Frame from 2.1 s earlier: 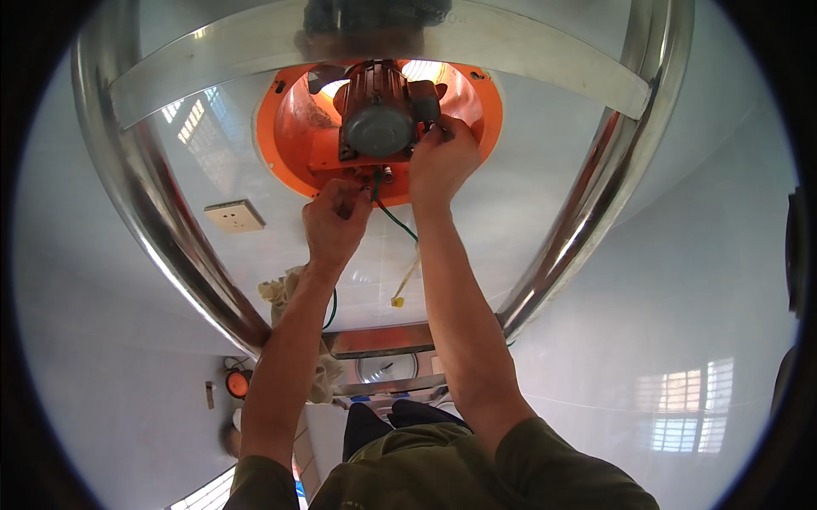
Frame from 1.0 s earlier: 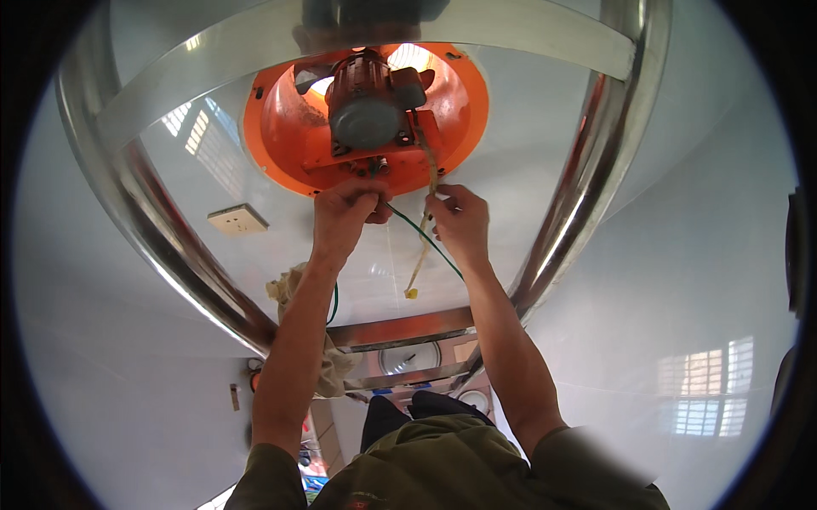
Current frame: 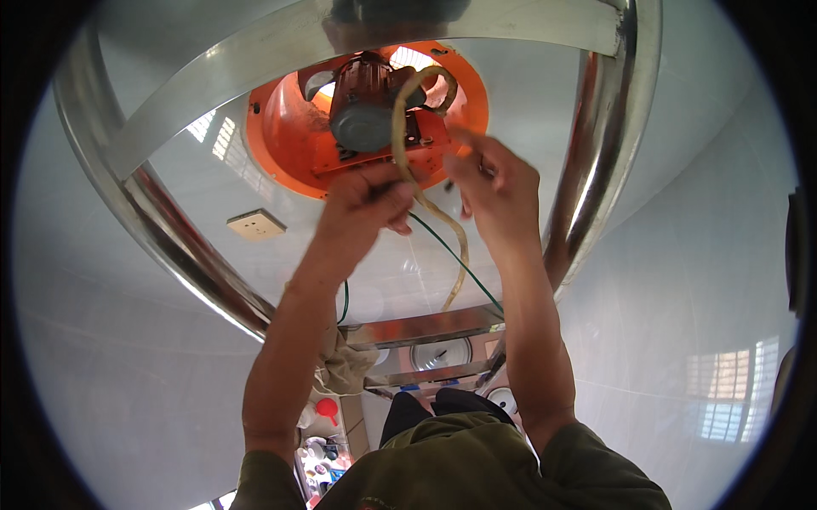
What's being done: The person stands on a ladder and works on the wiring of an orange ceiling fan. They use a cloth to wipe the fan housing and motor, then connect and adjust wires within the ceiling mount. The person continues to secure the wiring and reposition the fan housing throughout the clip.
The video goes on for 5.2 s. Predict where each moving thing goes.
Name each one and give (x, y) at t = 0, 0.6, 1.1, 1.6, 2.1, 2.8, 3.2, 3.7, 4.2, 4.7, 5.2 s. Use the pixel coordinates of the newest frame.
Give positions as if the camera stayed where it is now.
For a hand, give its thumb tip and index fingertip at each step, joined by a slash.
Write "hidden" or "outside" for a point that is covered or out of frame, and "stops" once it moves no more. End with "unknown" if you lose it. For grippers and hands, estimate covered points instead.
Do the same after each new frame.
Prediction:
yellowish power cord with plug: (406, 172) (368, 118) (370, 112) (376, 85) (313, 91) (411, 58) (413, 53) (360, 53) (324, 79) (324, 110) (324, 110)
small dark bolt: (449, 186) hidden hidden hidden hidden hidden hidden (428, 154) (429, 148) (427, 121) (427, 113)
left hand: (408, 184)/(422, 177) (301, 78)/(315, 68) (301, 76)/(309, 69) (430, 208)/(428, 193) (423, 147)/(413, 131) (346, 55)/(358, 48) (320, 52)/(323, 37) (305, 68)/(308, 64) (307, 96)/(313, 82) (345, 171)/(365, 168) (393, 163)/(405, 158)
right hand: (445, 158)/(447, 140) (424, 230)/(425, 212) (402, 194)/(404, 193) (420, 119)/(428, 120) (343, 116)/(344, 101) (428, 151)/(447, 117) (400, 124)/(416, 87) (424, 164)/(429, 161) (433, 157)/(435, 146) (431, 132)/(430, 123) (429, 128)/(426, 115)

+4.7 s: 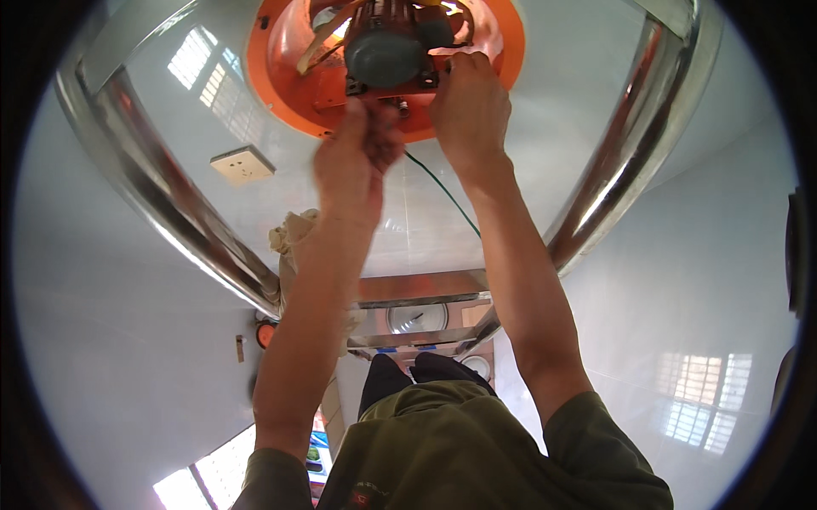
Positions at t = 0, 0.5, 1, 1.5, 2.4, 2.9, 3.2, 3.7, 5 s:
left hand: (352, 106)/(373, 106) (402, 106)/(414, 104) (412, 122)/(423, 101) (418, 106)/(423, 84) (431, 98)/(439, 77) (426, 100)/(435, 74) (422, 104)/(432, 76) (416, 110)/(422, 79) (421, 105)/(426, 75)
right hand: (450, 78)/(450, 68) (445, 75)/(444, 62) (459, 73)/(456, 68) (445, 66)/(445, 57) (433, 78)/(437, 66) (442, 67)/(442, 53) (445, 66)/(441, 54) (443, 60)/(438, 57) (447, 76)/(444, 65)

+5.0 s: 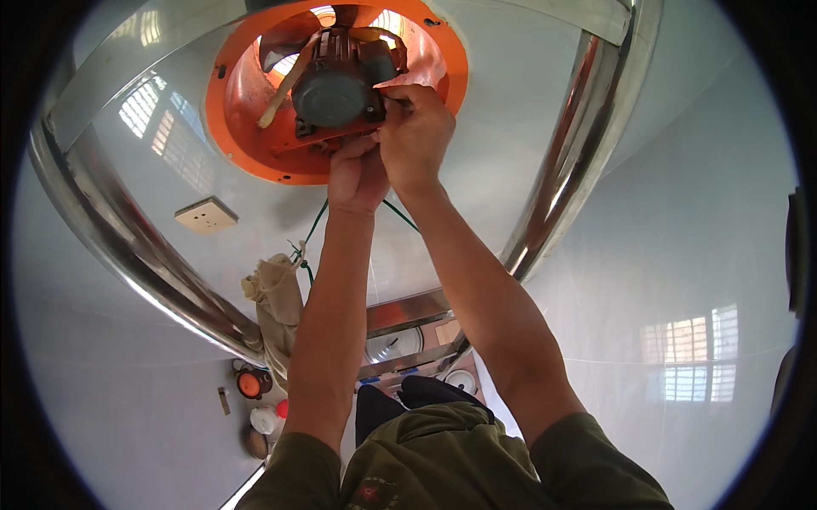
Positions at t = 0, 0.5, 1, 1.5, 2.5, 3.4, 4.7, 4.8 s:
right hand: (392, 107)/(389, 96) (383, 92)/(381, 90) (386, 96)/(383, 96) (382, 104)/(381, 103) (396, 140)/(400, 82) (384, 143)/(377, 103) (385, 125)/(379, 104) (384, 124)/(378, 105)

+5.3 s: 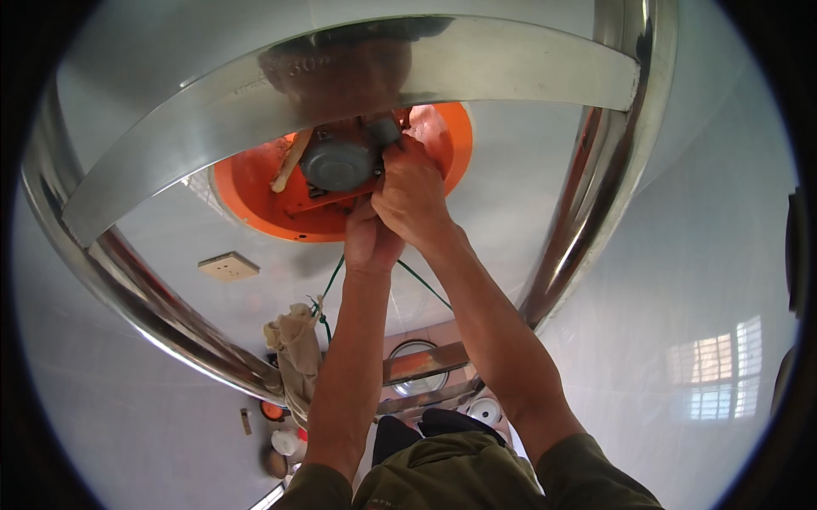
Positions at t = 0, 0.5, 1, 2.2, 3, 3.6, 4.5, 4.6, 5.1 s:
left hand: (378, 197)/(384, 168) (368, 196)/(382, 170) (381, 193)/(389, 165) (392, 159)/(392, 152) (385, 171)/(391, 155) (388, 164)/(393, 149) (395, 165)/(410, 176) (394, 167)/(408, 176) (374, 194)/(381, 181)
right hand: (389, 178)/(386, 170) (387, 169)/(383, 162) (388, 175)/(387, 165) (400, 151)/(404, 146) (407, 146)/(406, 138) (408, 145)/(403, 138) (408, 146)/(403, 142) (406, 149)/(402, 144) (395, 161)/(393, 144)

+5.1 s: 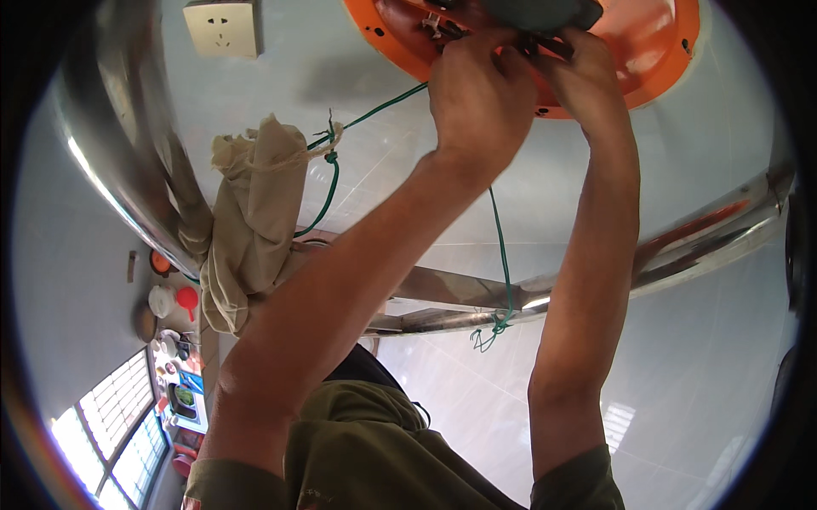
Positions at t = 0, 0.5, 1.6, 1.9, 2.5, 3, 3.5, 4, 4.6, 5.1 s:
small dark bolt: (553, 46) (544, 43) (549, 49) (553, 50) hidden hidden hidden hidden hidden (533, 45)
left hand: (507, 56)/(514, 53) (523, 52)/(527, 63) (515, 94)/(505, 76) (524, 62)/(530, 69) (512, 52)/(519, 70) (517, 57)/(515, 62) (493, 49)/(492, 57) (508, 56)/(507, 62) (484, 87)/(497, 73) (518, 68)/(524, 33)
right hand: (531, 50)/(533, 36) (514, 51)/(522, 46) (535, 55)/(540, 40) (534, 60)/(536, 44) (533, 36)/(517, 39) (520, 54)/(523, 44) (499, 54)/(508, 48) (498, 64)/(515, 48) (514, 61)/(516, 51) (524, 50)/(525, 38)

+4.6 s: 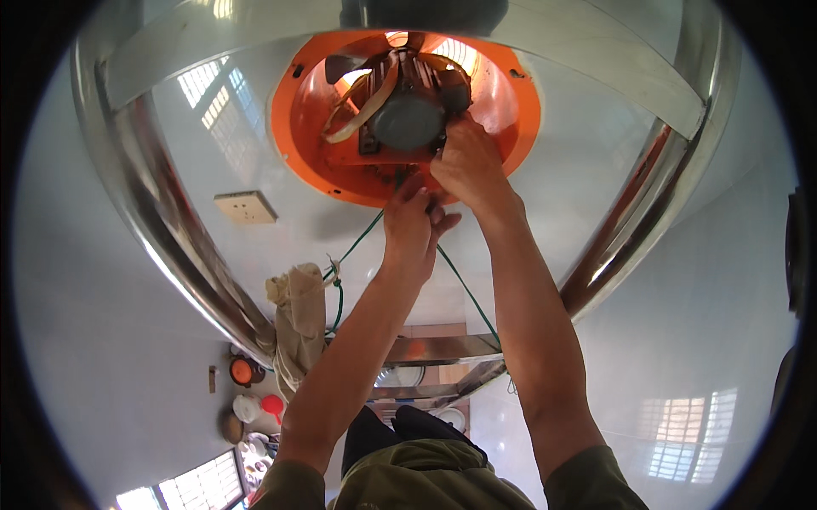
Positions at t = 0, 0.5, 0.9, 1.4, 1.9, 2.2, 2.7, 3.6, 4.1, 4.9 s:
small dark bolt: hidden (454, 132) (464, 118) (460, 122) hidden hidden hidden hidden hidden hidden
left hand: (427, 191)/(435, 173) (445, 163)/(439, 131) (447, 159)/(445, 127) (444, 151)/(445, 131) (457, 154)/(454, 128) (459, 145)/(460, 128) (461, 142)/(460, 125) (462, 143)/(461, 122) (459, 144)/(453, 128) (444, 148)/(443, 122)
right hand: (443, 157)/(443, 146) (447, 143)/(448, 129) (456, 141)/(454, 140) (465, 125)/(462, 125) (462, 126)/(463, 124) (469, 127)/(469, 121) (471, 116)/(465, 112) (477, 111)/(470, 109) (462, 129)/(464, 128) (454, 131)/(452, 133)

